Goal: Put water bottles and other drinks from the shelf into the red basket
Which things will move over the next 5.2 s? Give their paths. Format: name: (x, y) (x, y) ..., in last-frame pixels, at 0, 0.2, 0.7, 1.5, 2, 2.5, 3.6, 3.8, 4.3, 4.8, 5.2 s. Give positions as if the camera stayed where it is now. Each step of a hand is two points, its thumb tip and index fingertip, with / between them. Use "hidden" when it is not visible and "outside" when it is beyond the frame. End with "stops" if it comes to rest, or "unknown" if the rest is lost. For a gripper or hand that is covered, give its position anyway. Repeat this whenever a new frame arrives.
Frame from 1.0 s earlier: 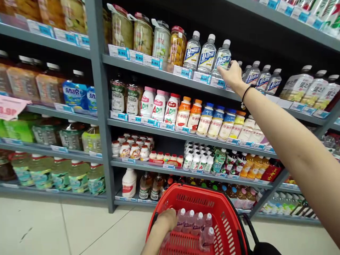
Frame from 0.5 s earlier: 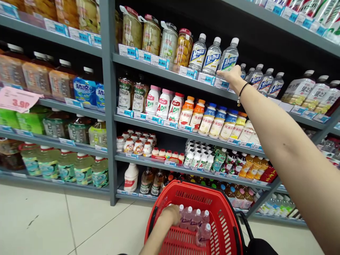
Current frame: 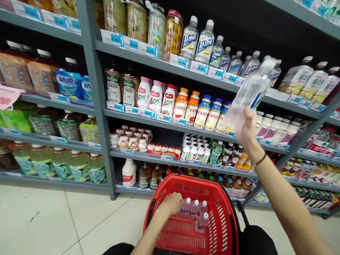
clear water bottle with blue-green label: (250, 96) (211, 169) (206, 194) (197, 198) (196, 193) (205, 191) (202, 188) (200, 188) (196, 191) (200, 188) (202, 189)
left hand: (183, 200)/(181, 205) (193, 180)/(195, 186) (207, 185)/(203, 181) (194, 179)/(203, 180) (193, 174)/(198, 172) (195, 176)/(201, 172) (188, 173)/(194, 174) (186, 171)/(193, 170) (181, 170)/(194, 171) (182, 169)/(194, 169) (188, 170)/(196, 169)
right hand: (244, 107)/(238, 97) (211, 179)/(210, 166) (208, 205)/(206, 189) (203, 217)/(201, 211) (204, 202)/(199, 200) (211, 194)/(198, 206) (215, 193)/(200, 201) (208, 203)/(204, 193) (206, 212)/(210, 193) (210, 208)/(206, 194) (217, 192)/(199, 207)

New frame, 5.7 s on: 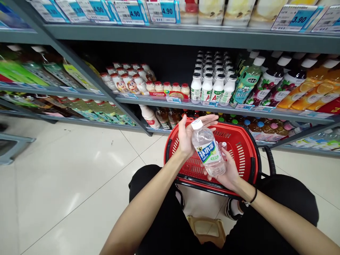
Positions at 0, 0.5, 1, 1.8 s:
left hand: (187, 111)/(214, 116) (190, 113)/(213, 123) (196, 115)/(216, 128) (214, 143)/(205, 147)
right hand: (221, 147)/(204, 155) (222, 147)/(214, 144) (222, 147)/(209, 152) (230, 146)/(230, 146)

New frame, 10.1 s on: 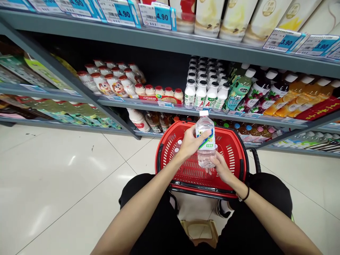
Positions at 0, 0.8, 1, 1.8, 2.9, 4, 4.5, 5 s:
clear water bottle with blue-green label: (206, 140) (209, 140) (211, 139) (217, 141) (203, 138) (203, 139) (206, 141) (219, 146)
left hand: (212, 131)/(207, 131) (207, 127)/(209, 129) (209, 129)/(210, 128) (205, 129)/(209, 131) (184, 117)/(198, 122) (181, 117)/(204, 121) (179, 116)/(205, 114) (211, 135)/(216, 123)
right hand: (209, 157)/(204, 154) (214, 154)/(203, 156) (218, 151)/(203, 154) (228, 144)/(209, 160) (207, 161)/(213, 142) (208, 163)/(216, 144) (220, 153)/(199, 160) (214, 158)/(209, 166)

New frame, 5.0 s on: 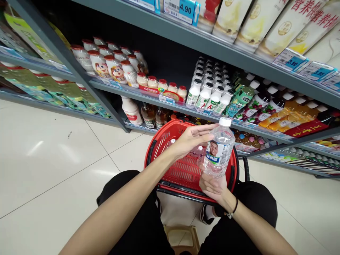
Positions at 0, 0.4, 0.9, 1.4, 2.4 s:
clear water bottle with blue-green label: (218, 150) (215, 150) (212, 148) (211, 146) (202, 145)
left hand: (215, 137)/(220, 126) (213, 136)/(216, 126) (208, 131)/(215, 124) (211, 130)/(216, 125) (199, 124)/(198, 126)
right hand: (211, 161)/(205, 169) (205, 164)/(204, 174) (207, 158)/(201, 168) (215, 155)/(201, 165) (214, 158)/(210, 152)

